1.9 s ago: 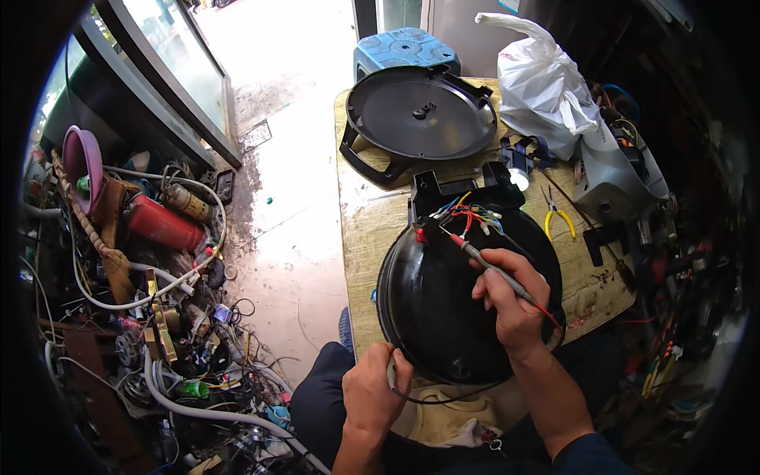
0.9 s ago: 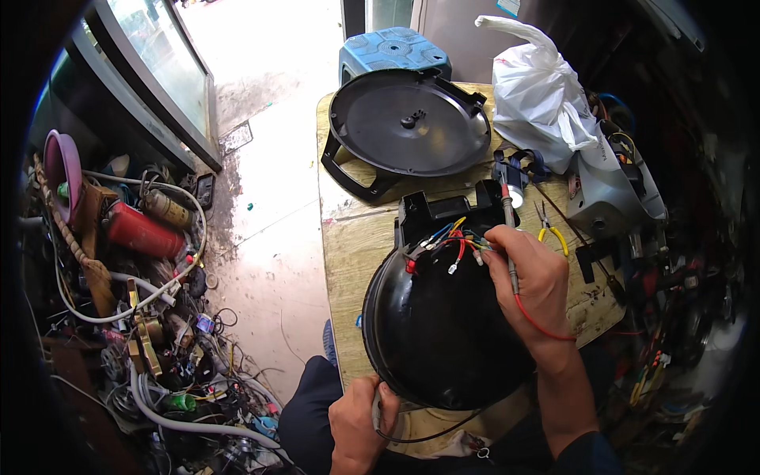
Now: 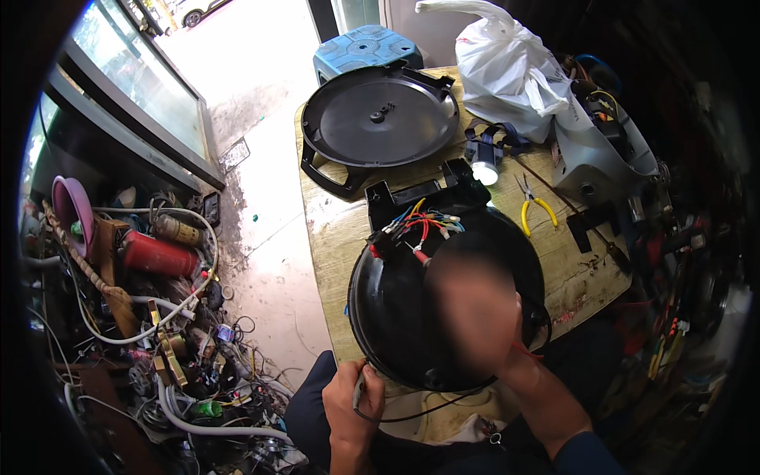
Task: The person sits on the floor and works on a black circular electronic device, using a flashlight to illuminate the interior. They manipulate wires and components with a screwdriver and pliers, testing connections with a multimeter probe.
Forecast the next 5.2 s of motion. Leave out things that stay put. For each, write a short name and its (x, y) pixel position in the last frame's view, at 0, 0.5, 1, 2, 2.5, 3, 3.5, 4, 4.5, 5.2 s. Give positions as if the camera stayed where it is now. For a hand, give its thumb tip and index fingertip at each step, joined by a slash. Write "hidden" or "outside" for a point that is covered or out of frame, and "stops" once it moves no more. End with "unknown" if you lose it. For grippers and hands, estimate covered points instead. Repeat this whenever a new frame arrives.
grey multimeter probe with red tip and lead: (425, 260) (415, 252) (445, 288) (512, 368) (566, 436) outside (446, 379) (451, 366) (506, 341) (554, 329)
grey multimeter probe with black tip and lead: (357, 393) (351, 389) (333, 377) (349, 387) (472, 440) (422, 443) (345, 421) (341, 420) (345, 414) (367, 395)
round black hinged electric cooker: (437, 303) (437, 303) (437, 303) (437, 303) (437, 303) (437, 303) (450, 294) (450, 291) (467, 279) (468, 267)
left hand: (366, 369)/(362, 367) (360, 367)/(356, 369) (356, 360)/(354, 363) (358, 369)/(353, 367) (471, 420)/(469, 420) (427, 417)/(434, 422) (353, 408)/(332, 382) (351, 407)/(329, 380) (356, 400)/(336, 371) (379, 384)/(384, 365)
right hand: (452, 293)/(446, 270) (440, 290)/(437, 264) (432, 287)/(429, 266) (498, 385)/(501, 354) outside outside (433, 389)/(447, 364) (434, 374)/(447, 359) (486, 354)/(497, 341) (509, 339)/(519, 322)

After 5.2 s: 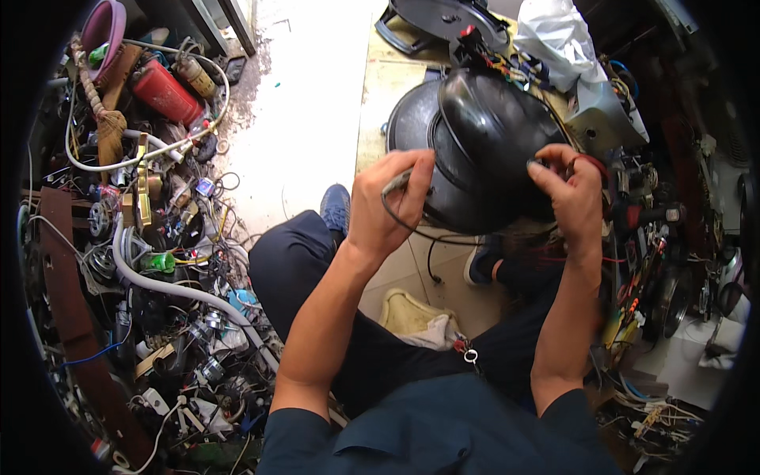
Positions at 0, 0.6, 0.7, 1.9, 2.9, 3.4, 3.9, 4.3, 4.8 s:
grey multimeter probe with red tip and lead: (568, 169) (582, 182) (581, 198) (555, 231) (548, 233) (533, 266) (545, 238) (559, 236) (534, 211)
grey multimeter probe with black tip and lead: (400, 180) (421, 140) (422, 137) (443, 145) (461, 136) (468, 136) (474, 133) (476, 134) (462, 143)
round black hinged electric cooker: (490, 137) (493, 142) (493, 141) (519, 150) (510, 152) (505, 159) (511, 163) (510, 152) (507, 145)
left hand: (425, 158)/(426, 153) (451, 124)/(459, 139) (453, 122)/(461, 138) (474, 149)/(464, 149) (474, 144)/(460, 138) (476, 146)/(465, 139) (478, 148)/(478, 129) (482, 145)/(471, 132) (472, 152)/(469, 139)
right hand: (533, 167)/(539, 160) (538, 157)/(540, 163) (543, 169)/(544, 175) (529, 207)/(536, 178) (526, 209)/(531, 187) (553, 258)/(536, 248) (561, 239)/(554, 228) (592, 240)/(570, 233) (520, 198)/(520, 190)

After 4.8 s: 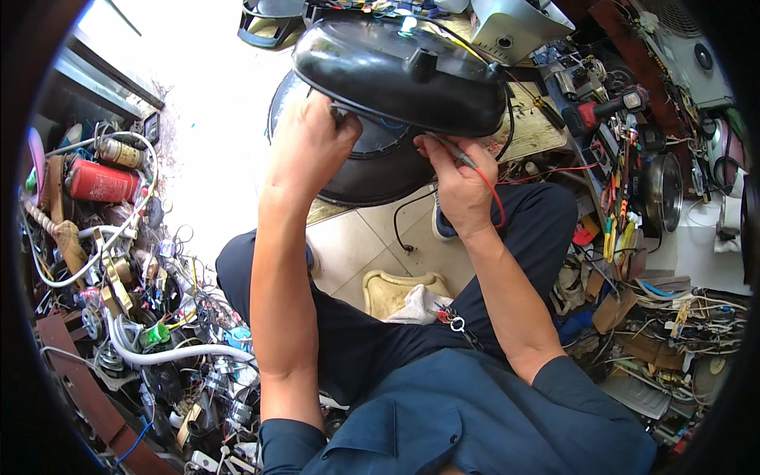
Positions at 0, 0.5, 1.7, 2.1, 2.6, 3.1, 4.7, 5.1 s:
grey multimeter probe with red tip and lead: (454, 151) (438, 153) (456, 135) (453, 137) (439, 125) (450, 133) (434, 150) (437, 149)
grey multimeter probe with black tip and lead: (336, 114) (315, 122) hidden hidden hidden hidden hidden (331, 113)
round black hinged electric cooker: (398, 93) (400, 87) (410, 114) (405, 114) (407, 114) (406, 112) (376, 113) (402, 83)
left hand: (350, 118)/(343, 106) (338, 124)/(332, 114) (355, 112)/(339, 105) (363, 109)/(349, 102) (363, 112)/(348, 104) (362, 111)/(349, 103) (349, 121)/(338, 110) (344, 119)/(339, 106)
right hand: (432, 143)/(429, 134) (422, 147)/(427, 130) (435, 136)/(435, 127) (435, 134)/(434, 120) (426, 126)/(424, 112) (433, 127)/(432, 111) (423, 134)/(421, 121) (414, 139)/(414, 131)

